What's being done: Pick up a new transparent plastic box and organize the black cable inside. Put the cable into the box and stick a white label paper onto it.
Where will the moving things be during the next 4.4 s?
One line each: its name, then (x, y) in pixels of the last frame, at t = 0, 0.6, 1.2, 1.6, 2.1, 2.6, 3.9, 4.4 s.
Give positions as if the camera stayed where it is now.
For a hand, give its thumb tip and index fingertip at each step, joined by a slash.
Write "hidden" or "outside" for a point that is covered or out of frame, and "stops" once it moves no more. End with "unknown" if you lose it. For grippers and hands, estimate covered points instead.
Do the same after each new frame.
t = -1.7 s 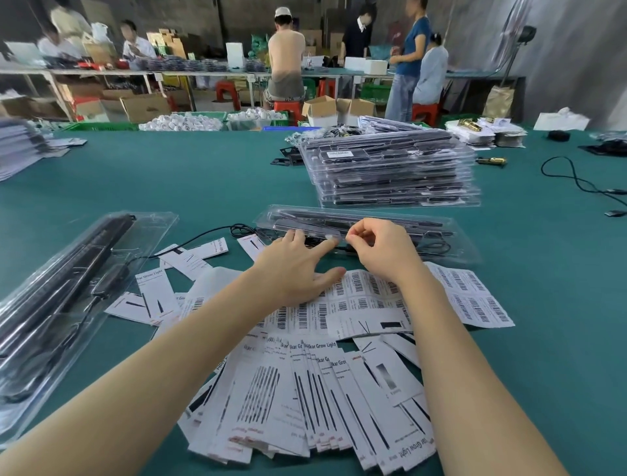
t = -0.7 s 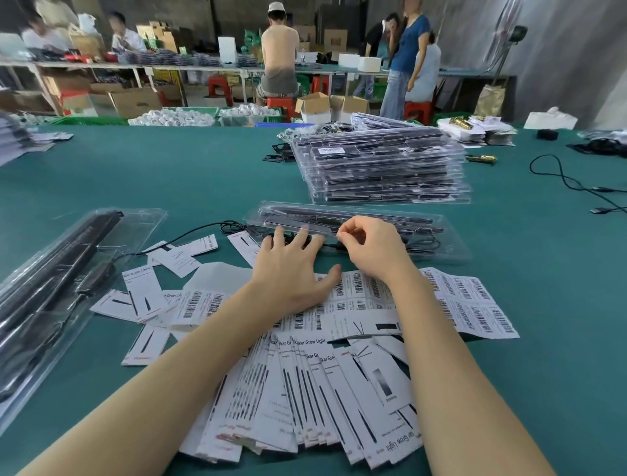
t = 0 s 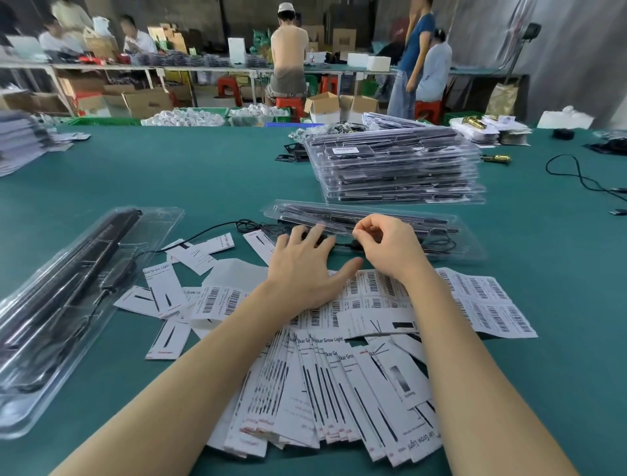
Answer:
small white printed card: (260, 244) (260, 244) (260, 244) (265, 252) (237, 228) (316, 208) (304, 233) (292, 229)
left hand: (358, 260)/(334, 236) (352, 264)/(322, 232) (347, 263)/(326, 245) (327, 275)/(325, 245) (334, 266)/(320, 259) (341, 262)/(319, 232) (319, 241)/(315, 260) (310, 240)/(310, 259)
right hand: (357, 229)/(353, 232) (356, 231)/(353, 234) (306, 214)/(299, 214) (258, 237)/(246, 235) (234, 201)/(222, 202) (337, 218)/(334, 215) (335, 235)/(329, 236) (321, 239)/(313, 242)

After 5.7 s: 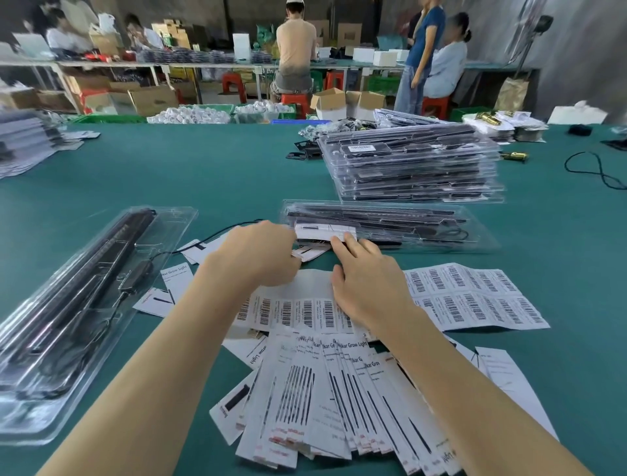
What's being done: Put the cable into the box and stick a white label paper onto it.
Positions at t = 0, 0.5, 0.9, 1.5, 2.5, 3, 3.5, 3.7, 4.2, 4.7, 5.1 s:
clear plastic box with black light bars and cable: (388, 225) (390, 224) (389, 224) (387, 224) (384, 219) (383, 220) (384, 220) (383, 218) (384, 219) (386, 217) (385, 207)
left hand: (292, 250)/(286, 245) (297, 238)/(292, 229) (294, 236)/(293, 232) (296, 230)/(285, 231) (303, 236)/(291, 235) (301, 228)/(291, 232) (303, 242)/(292, 236) (304, 240)/(291, 233) (289, 230)/(290, 240) (285, 235)/(285, 231) (285, 236)/(288, 218)
right hand: (336, 260)/(333, 231) (339, 259)/(336, 231) (339, 256)/(338, 230) (337, 260)/(338, 236) (365, 251)/(359, 235) (357, 256)/(354, 231) (360, 254)/(362, 235) (364, 246)/(363, 227) (366, 247)/(357, 233) (374, 242)/(360, 238) (373, 245)/(362, 242)

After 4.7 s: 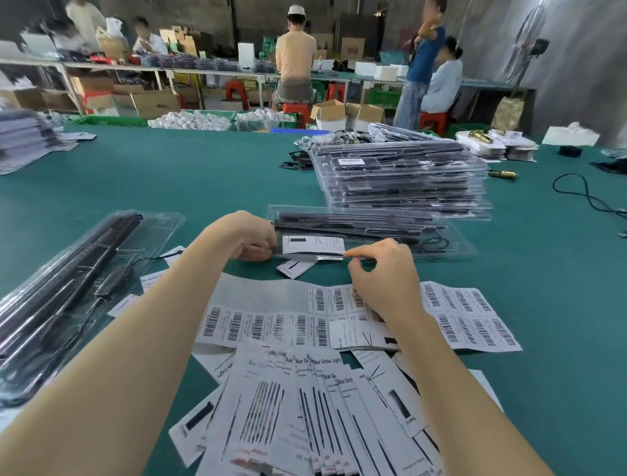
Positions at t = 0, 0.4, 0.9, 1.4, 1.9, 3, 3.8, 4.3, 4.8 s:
clear plastic box with black light bars and cable: (370, 232) (370, 221) (373, 214) (369, 197) (378, 205) (342, 209) (326, 201) (323, 203) (322, 205)
small white printed card: (313, 245) (314, 246) (318, 238) (307, 223) (312, 233) (276, 223) (259, 222) stops
left hand: (270, 245)/(269, 242) (269, 246)/(273, 229) (287, 234)/(277, 217) (274, 217)/(267, 209) (278, 226)/(283, 218) (235, 204)/(252, 213) (318, 244)/(293, 233) (311, 246)/(298, 239) (311, 247)/(298, 236)
right hand: (357, 256)/(344, 252) (356, 259)/(345, 255) (362, 254)/(350, 254) (373, 222)/(366, 232) (371, 229)/(368, 233) (415, 229)/(405, 233) (430, 234)/(421, 227) (426, 234)/(425, 236) (420, 249)/(422, 248)

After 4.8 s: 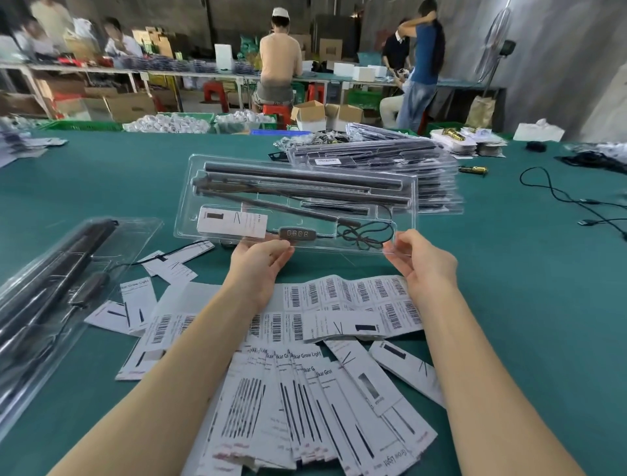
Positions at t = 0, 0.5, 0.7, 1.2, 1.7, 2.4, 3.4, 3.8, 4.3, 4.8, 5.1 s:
clear plastic box with black light bars and cable: (298, 204) (295, 210) (296, 226) (297, 213) (295, 211) (289, 170) (351, 229) (339, 231) (343, 233) (347, 230) (347, 239)
left hand: (289, 246)/(276, 236) (290, 223)/(276, 228) (285, 220)/(284, 222) (289, 229)/(280, 232) (294, 233)/(281, 231) (263, 193)/(278, 212) (269, 231)/(274, 236) (252, 235)/(253, 238) (263, 236)/(262, 241) (262, 248)/(258, 247) (267, 249)/(260, 250)
right hand: (394, 243)/(396, 242) (402, 235)/(406, 229) (403, 223)/(404, 224) (395, 244)/(406, 222) (307, 254)/(309, 229) (286, 140)/(296, 145) (356, 236)/(354, 239) (365, 244)/(362, 247) (350, 245)/(353, 245) (357, 254)/(359, 247) (361, 253)/(373, 251)

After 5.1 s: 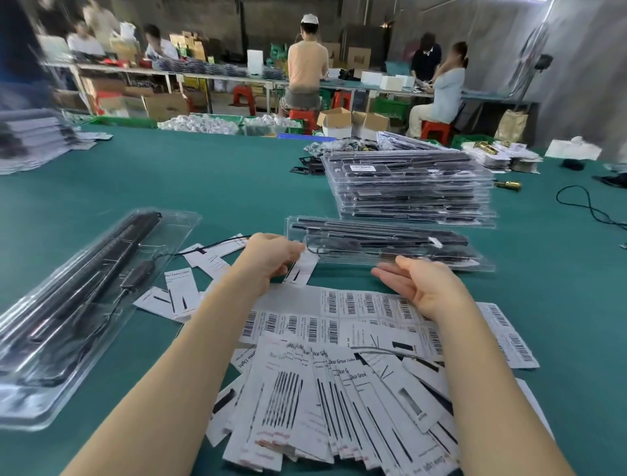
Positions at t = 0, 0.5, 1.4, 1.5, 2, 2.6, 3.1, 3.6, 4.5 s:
sheet of barcode stickers: (355, 316) (355, 316) (356, 315) (358, 316) (358, 294) (358, 286) (358, 284) (354, 285) (352, 288)
small white barcode sticker: (331, 302) (331, 302) (331, 302) (331, 302) (342, 275) (340, 264) (342, 258) (342, 262) (340, 264)
left hand: (302, 249)/(295, 249) (295, 246)/(286, 241) (330, 243)/(331, 239) (330, 243)/(334, 242) (325, 249)/(333, 257) (325, 241)/(331, 256) (330, 234)/(337, 251) (329, 239)/(337, 241) (333, 243)/(325, 233)
right hand: (393, 259)/(404, 259) (385, 264)/(381, 280) (330, 302)/(328, 288) (333, 295)/(333, 290) (343, 261)/(339, 252) (342, 255)/(342, 246) (352, 244)/(350, 235) (339, 247)/(333, 238) (341, 249)/(337, 243)

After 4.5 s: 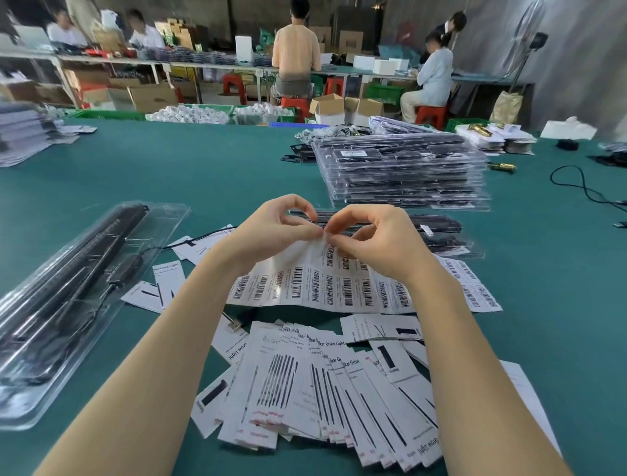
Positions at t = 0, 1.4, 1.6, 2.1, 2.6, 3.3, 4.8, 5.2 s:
clear plastic box with black light bars and cable: (416, 233) (416, 233) (416, 233) (416, 233) (416, 233) (416, 233) (416, 233) (383, 230)
sheet of barcode stickers: (341, 276) (351, 282) (351, 287) stops
small white barcode sticker: (330, 252) (367, 222) (354, 228) (349, 238) (345, 216) (331, 215) (318, 237) (319, 240)
left hand: (323, 232)/(315, 221) (323, 251)/(325, 249) (336, 217)/(337, 218) (348, 226)/(344, 223) (329, 215)/(325, 213) (310, 229)/(297, 229) (308, 251)/(306, 243) (310, 252)/(305, 244)
right hand: (332, 237)/(327, 232) (375, 212)/(372, 209) (355, 220)/(350, 210) (341, 236)/(336, 204) (349, 211)/(350, 212) (336, 208)/(338, 208) (317, 227)/(320, 225) (333, 223)/(338, 212)

